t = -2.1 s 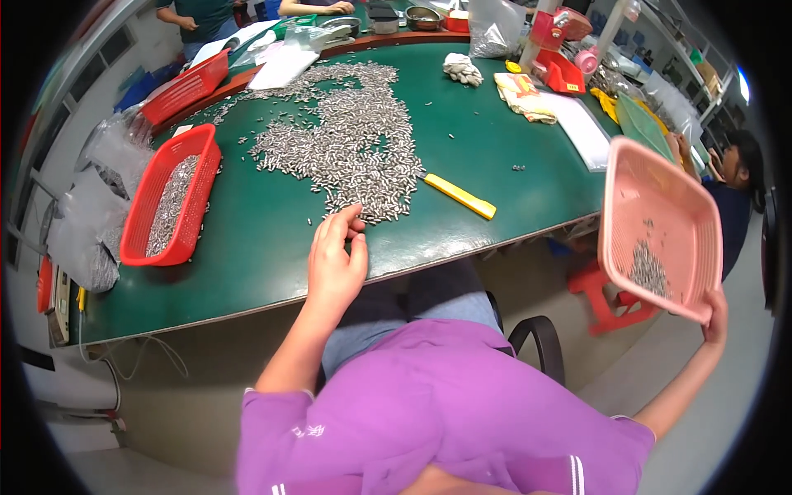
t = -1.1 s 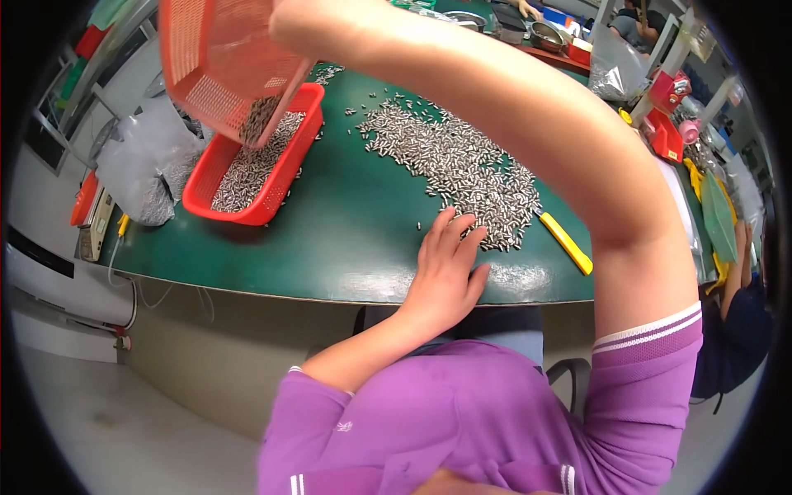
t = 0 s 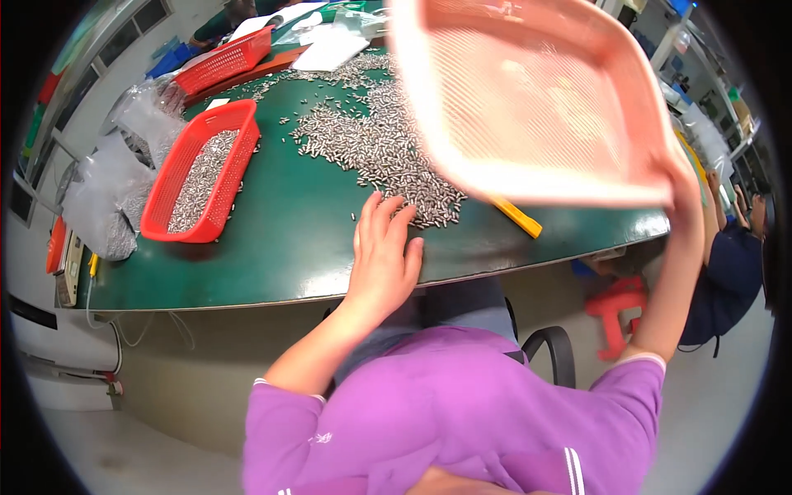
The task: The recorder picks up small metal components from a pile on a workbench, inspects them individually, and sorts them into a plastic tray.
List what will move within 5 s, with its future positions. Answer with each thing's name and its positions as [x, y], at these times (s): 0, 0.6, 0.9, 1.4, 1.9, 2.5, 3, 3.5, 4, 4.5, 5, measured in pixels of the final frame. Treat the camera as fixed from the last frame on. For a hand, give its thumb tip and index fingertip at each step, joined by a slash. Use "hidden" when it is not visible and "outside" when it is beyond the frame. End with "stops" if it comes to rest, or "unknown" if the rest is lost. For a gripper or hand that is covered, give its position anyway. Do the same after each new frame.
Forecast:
pink plastic basket: [532, 99] [591, 338] [517, 303] [443, 309] [438, 316] [438, 323] [437, 330] [450, 274] stops
left hand: [416, 241]/[414, 206] [414, 236]/[410, 203] [413, 236]/[409, 203] [412, 233]/[405, 200] [412, 242]/[407, 203] [412, 242]/[406, 203] [404, 251]/[396, 207] [394, 254]/[374, 192] [423, 253]/[424, 195] [420, 252]/[429, 205] [417, 251]/[435, 208]
right hand: [662, 159]/[654, 133] [645, 342]/[641, 320] [574, 287]/[577, 275] [496, 295]/[505, 299] [492, 302]/[493, 300] [493, 307]/[496, 303] [493, 310]/[494, 299] [507, 236]/[506, 220] [448, 246]/[448, 232] [446, 253]/[446, 238] [445, 254]/[445, 241]

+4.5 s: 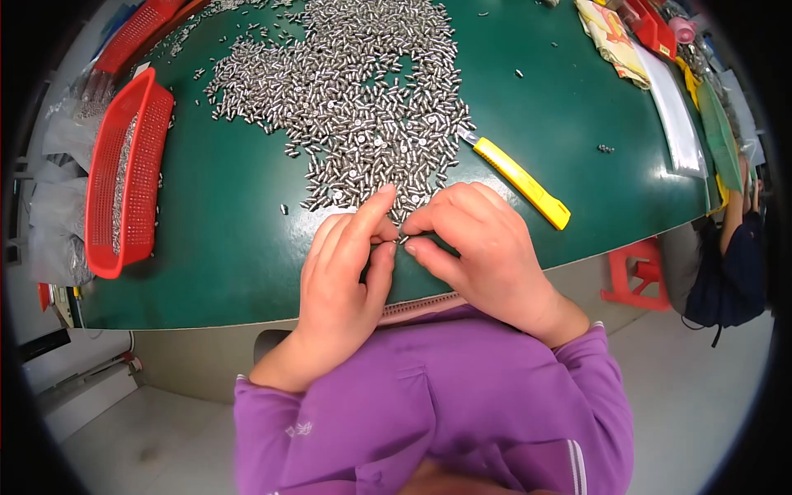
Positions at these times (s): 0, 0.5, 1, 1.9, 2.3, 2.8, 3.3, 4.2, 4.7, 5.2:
yellow utility knife: [519, 181] [519, 181] [519, 181] [519, 181] [517, 178] [539, 185] [424, 235] hidden hidden hidden
small metal pin: hidden hidden hidden hidden [389, 241] [364, 230] [362, 226] [360, 230] stops
left hand: [383, 245]/[388, 184] [379, 244]/[398, 188] [376, 246]/[376, 182] [385, 258]/[373, 181] [385, 250]/[379, 181] [355, 232]/[325, 167] [351, 226]/[317, 160] [351, 231]/[305, 160] [349, 231]/[299, 160] [350, 232]/[308, 165]
right hand: [419, 246]/[418, 230] [418, 250]/[416, 236] [418, 244]/[413, 232] [433, 228]/[434, 209] [508, 190]/[522, 160] [531, 197]/[536, 166] [434, 245]/[404, 210] [405, 255]/[373, 229] [405, 251]/[372, 218] [593, 114]/[591, 93]

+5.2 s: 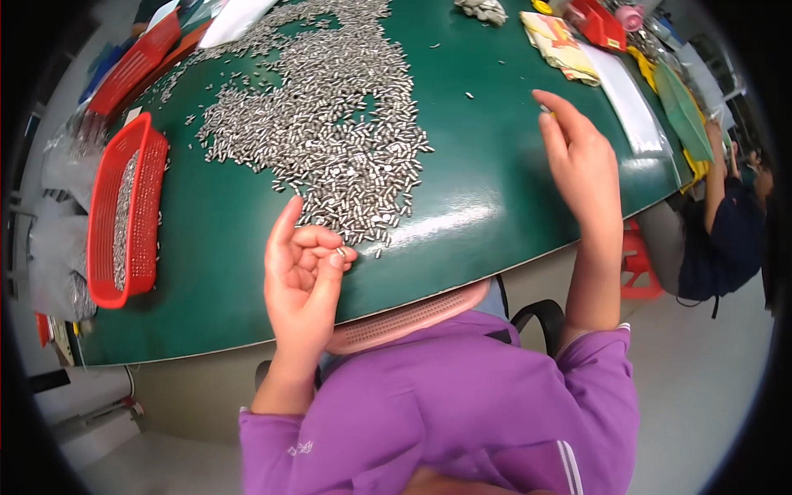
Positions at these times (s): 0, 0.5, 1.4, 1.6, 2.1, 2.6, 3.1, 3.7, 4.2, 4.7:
few small metal pins: hidden hidden [379, 248] [381, 247] [382, 252] [377, 252] [374, 256] [377, 264] [396, 319] hidden
left hand: [335, 252]/[294, 197] [336, 256]/[301, 199] [364, 261]/[357, 206] [368, 266]/[360, 203] [369, 265]/[367, 207] [362, 266]/[345, 204] [365, 265]/[352, 202] [363, 277]/[349, 210] [351, 269]/[330, 206] [371, 258]/[363, 196]
right hand: [541, 119]/[537, 101] [580, 104]/[588, 93] [404, 250]/[397, 241] [405, 250]/[401, 241] [398, 260]/[403, 245] [395, 266]/[401, 251] [389, 263]/[396, 251] [392, 275]/[395, 254] [399, 323]/[394, 309] [403, 244]/[405, 236]

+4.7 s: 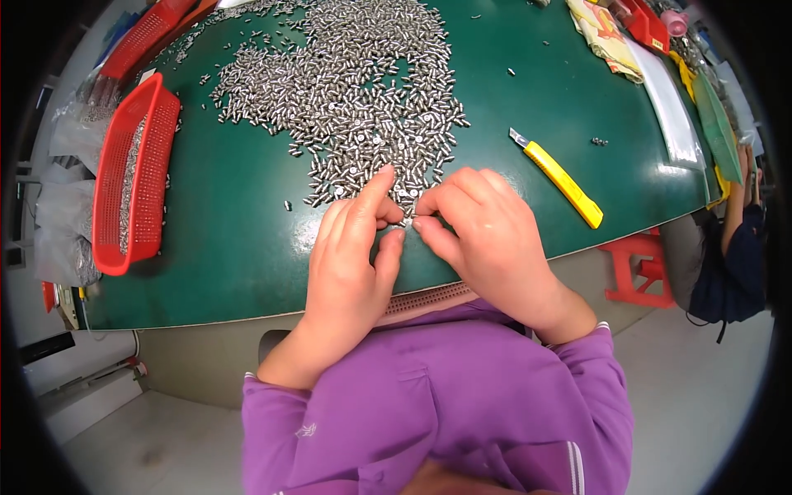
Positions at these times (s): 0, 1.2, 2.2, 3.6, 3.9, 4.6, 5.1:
left hand: [391, 234]/[389, 166] [388, 234]/[384, 175] [384, 235]/[378, 172] [360, 233]/[335, 155] [377, 225]/[359, 151] [378, 240]/[355, 161] [384, 247]/[375, 175]
right hand: [428, 223]/[432, 214] [421, 242]/[417, 226] [418, 237]/[420, 225] [417, 247]/[410, 226] [420, 277]/[417, 258] [414, 242]/[417, 228] [409, 250]/[414, 236]

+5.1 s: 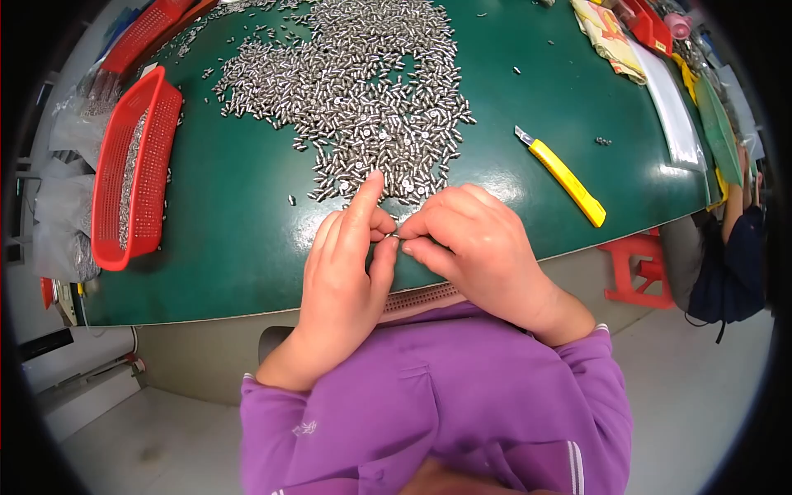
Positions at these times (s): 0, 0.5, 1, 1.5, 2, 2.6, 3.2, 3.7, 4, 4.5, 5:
left hand: [387, 243]/[380, 171] [378, 244]/[376, 169] [380, 239]/[357, 161] [381, 254]/[370, 173] [351, 239]/[332, 166] [379, 227]/[361, 153] [380, 232]/[372, 160] [377, 229]/[367, 162] [383, 238]/[366, 167] [381, 229]/[368, 162] [380, 227]/[364, 160]
right hand: [413, 247]/[419, 232] [413, 244]/[418, 230] [410, 241]/[408, 225] [410, 248]/[415, 236] [403, 265]/[401, 249] [413, 218]/[412, 203] [416, 232]/[416, 219] [417, 230]/[408, 216] [414, 233]/[406, 218] [407, 227]/[406, 215] [408, 231]/[408, 218]

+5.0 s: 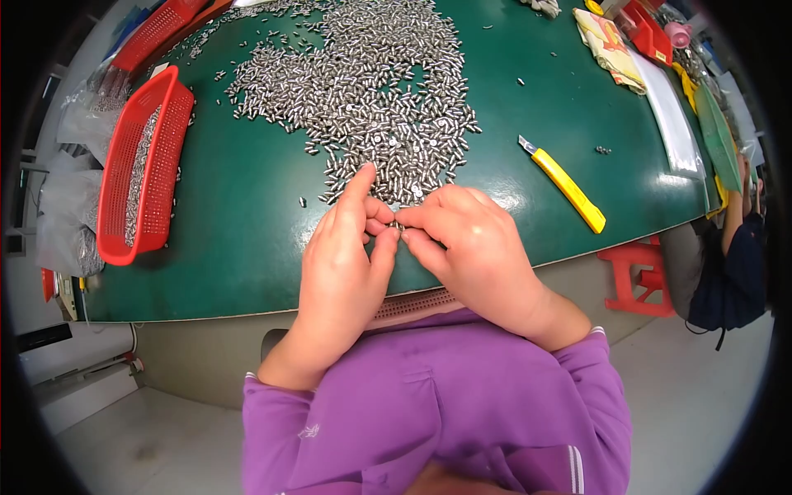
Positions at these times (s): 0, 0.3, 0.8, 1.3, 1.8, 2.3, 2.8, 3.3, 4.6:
left hand: [387, 232]/[373, 166] [387, 236]/[374, 173] [369, 238]/[346, 167] [377, 227]/[374, 160] [379, 234]/[370, 159] [374, 232]/[369, 161] [381, 233]/[359, 160] [382, 239]/[371, 174] [392, 224]/[395, 156]
right hand: [415, 236]/[415, 223] [413, 235]/[415, 223] [403, 244]/[404, 221] [421, 242]/[420, 227] [415, 235]/[412, 223] [415, 231]/[405, 218] [410, 230]/[405, 214] [411, 237]/[413, 224] [433, 214]/[429, 200]

